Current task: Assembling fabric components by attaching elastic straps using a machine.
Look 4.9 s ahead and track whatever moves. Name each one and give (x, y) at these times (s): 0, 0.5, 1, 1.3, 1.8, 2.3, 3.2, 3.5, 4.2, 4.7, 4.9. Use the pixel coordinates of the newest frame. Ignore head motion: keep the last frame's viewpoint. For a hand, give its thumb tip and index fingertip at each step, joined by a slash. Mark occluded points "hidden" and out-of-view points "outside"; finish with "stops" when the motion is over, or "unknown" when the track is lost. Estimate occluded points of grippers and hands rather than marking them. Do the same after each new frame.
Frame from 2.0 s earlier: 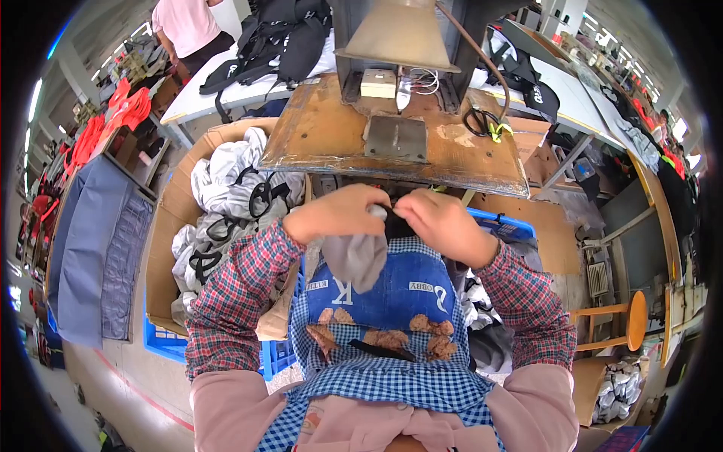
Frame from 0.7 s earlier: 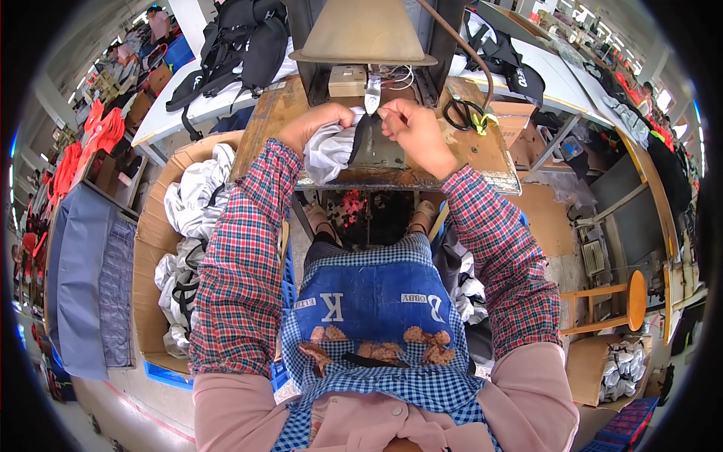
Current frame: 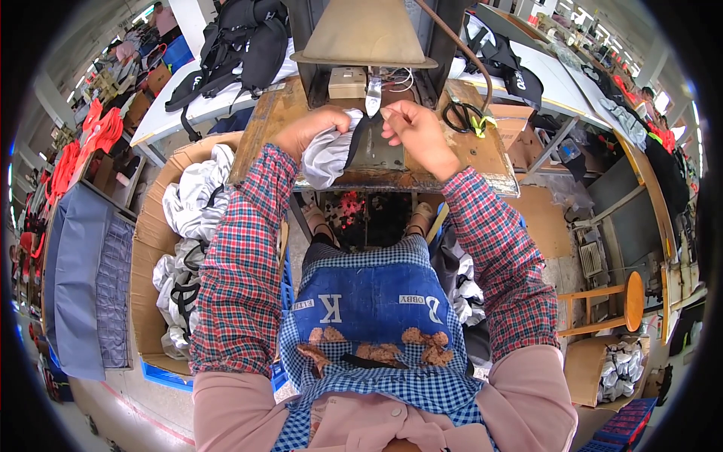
white fabric pouch with black elastic trim: (332, 150) (333, 157) (348, 198) (358, 229) (357, 251) (358, 193) (366, 161) stops
left hand: (345, 132)/(348, 132) (344, 138)/(358, 135) (353, 185)/(350, 147) (354, 211)/(357, 177) (359, 214)/(362, 216) (350, 161)/(353, 158) (358, 127)/(362, 128) stops
right hand: (384, 113)/(381, 117) (386, 116)/(382, 122) (378, 172)/(369, 177) (367, 196)/(359, 197) (385, 198)/(384, 208) (375, 150)/(371, 158) (378, 118)/(374, 125) (378, 119)/(374, 123) (379, 115)/(373, 123) stops

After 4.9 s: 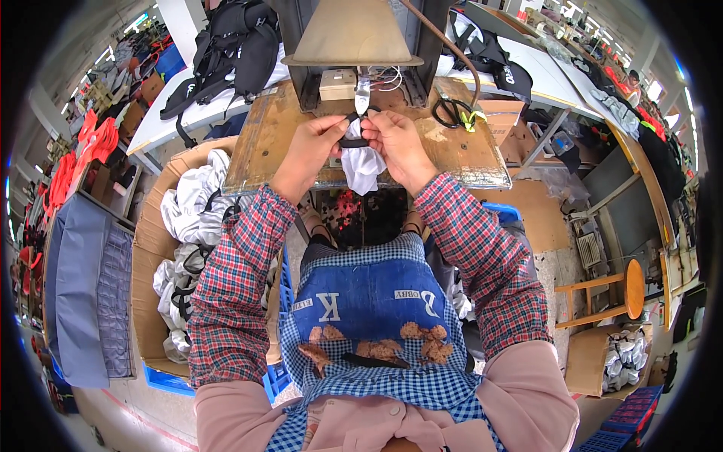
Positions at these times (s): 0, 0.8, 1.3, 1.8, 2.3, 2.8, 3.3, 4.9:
white fabric pouch with black elastic trim: (360, 156) (348, 179) (349, 164) (352, 163) (420, 235) hidden hidden hidden
left hand: (347, 124)/(353, 123) (334, 139)/(342, 140) (340, 126)/(346, 129) (343, 125)/(350, 127) (414, 200)/(419, 183) (382, 268)/(386, 259) (301, 275)/(302, 266) (173, 203)/(170, 199)
right hand: (372, 113)/(367, 121) (392, 155)/(387, 175) (397, 176)/(391, 171) (408, 185)/(399, 182) (420, 246)/(416, 215) (442, 349)/(441, 338) (505, 407)/(478, 395) (602, 341)/(538, 321)

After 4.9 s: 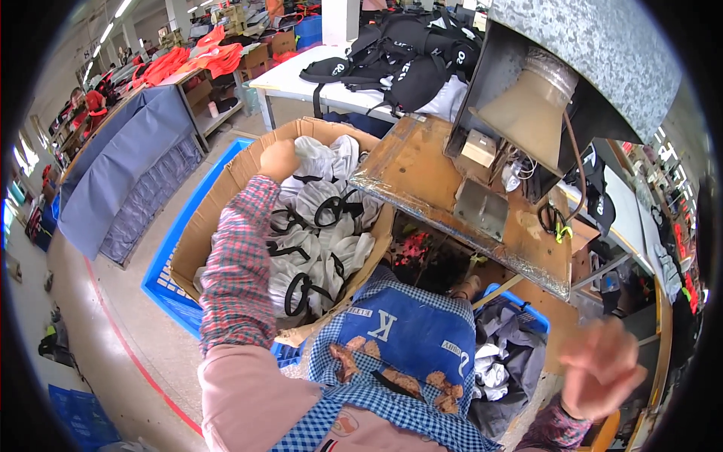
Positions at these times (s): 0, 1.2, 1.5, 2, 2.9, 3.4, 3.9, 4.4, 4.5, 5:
white fabric pouch with black elastic trim: (307, 156) (465, 276) (455, 274) (447, 287) (423, 382) (421, 379) (431, 362) (438, 366) (426, 366) (447, 352)
left hand: (290, 156)/(287, 151) (413, 288)/(430, 245) (416, 286)/(420, 248) (409, 302)/(408, 266) (432, 374)/(420, 358) (426, 377)/(421, 361) (440, 354)/(432, 339) (444, 351)/(432, 342) (434, 354)/(424, 346) (458, 344)/(461, 326)

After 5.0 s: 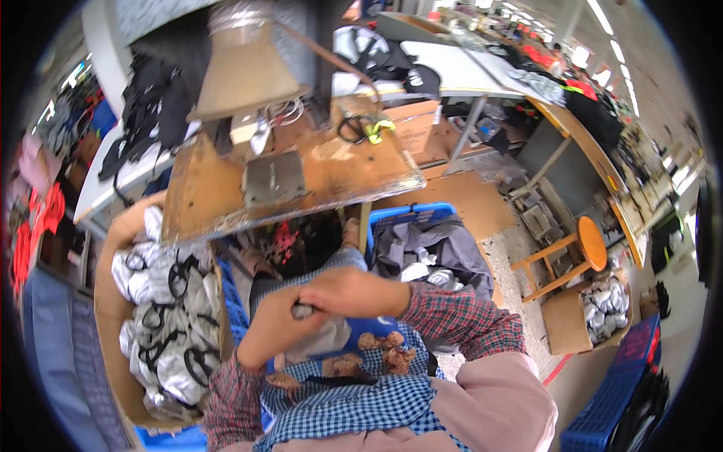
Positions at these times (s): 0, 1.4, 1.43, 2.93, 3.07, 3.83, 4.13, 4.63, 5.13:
white fabric pouch with black elastic trim: (320, 333) (245, 211) (244, 210) (240, 196) (239, 195) (263, 230) (265, 253) (259, 263) (255, 216)
left hand: (324, 319)/(318, 299) (250, 180)/(251, 184) (250, 179)/(251, 183) (246, 167)/(255, 163) (245, 167)/(255, 162) (260, 216)/(260, 193) (273, 232)/(263, 207) (263, 221)/(266, 223) (258, 182)/(258, 184)
right hand: (317, 307)/(313, 297) (276, 165)/(278, 166) (275, 164)/(277, 165) (277, 146)/(277, 154) (276, 144)/(277, 153) (276, 195)/(271, 204) (271, 213)/(270, 219) (277, 207)/(276, 215) (272, 170)/(271, 178)

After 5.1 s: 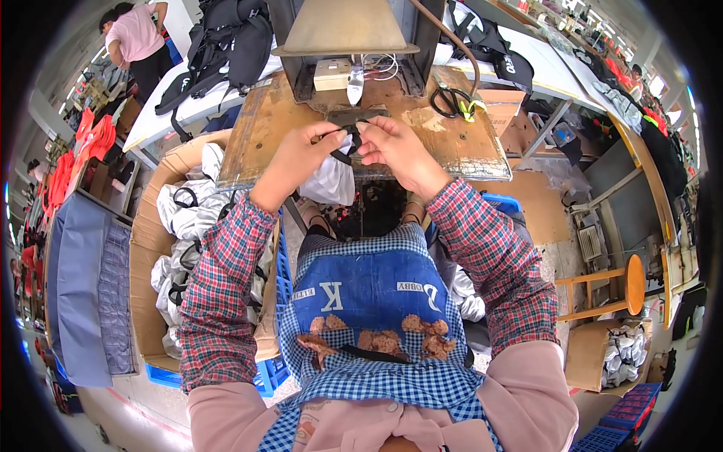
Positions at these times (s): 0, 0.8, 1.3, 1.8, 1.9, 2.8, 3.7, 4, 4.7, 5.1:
white fabric pouch with black elastic trim: (332, 172) (339, 156) (342, 155) (345, 156) (345, 155) (346, 155) (337, 211) (335, 223) stops
left hand: (342, 137)/(340, 139) (345, 117)/(348, 121) (346, 115)/(349, 119) (344, 114)/(350, 118) (345, 114)/(350, 118) (344, 114)/(350, 116) (352, 183)/(348, 176) (360, 200)/(345, 185) (353, 195)/(345, 191) (357, 188)/(351, 187)
right hand: (360, 126)/(357, 135) (363, 108)/(360, 115) (366, 105)/(360, 111) (366, 105)/(361, 111) (367, 104)/(361, 111) (370, 101)/(365, 109) (378, 162)/(378, 160) (381, 180)/(382, 175) (374, 179)/(368, 175) (358, 179)/(354, 170)

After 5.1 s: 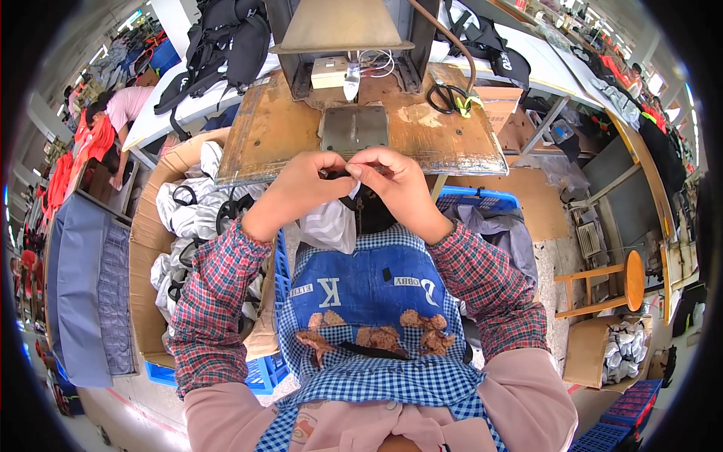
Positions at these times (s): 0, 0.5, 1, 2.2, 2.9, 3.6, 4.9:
white fabric pouch with black elastic trim: (331, 217) (327, 197) (324, 170) (327, 149) (356, 209) (426, 229) (462, 265)
left hand: (353, 182)/(347, 181) (348, 163)/(343, 160) (344, 133)/(340, 133) (344, 111)/(346, 113) (353, 174)/(345, 173) (356, 233)/(363, 185) unknown
right hand: (353, 174)/(350, 165) (366, 141)/(359, 145) (360, 117)/(353, 131) (362, 96)/(354, 110) (377, 187)/(373, 177) (454, 204)/(444, 191) (461, 261)/(462, 251)

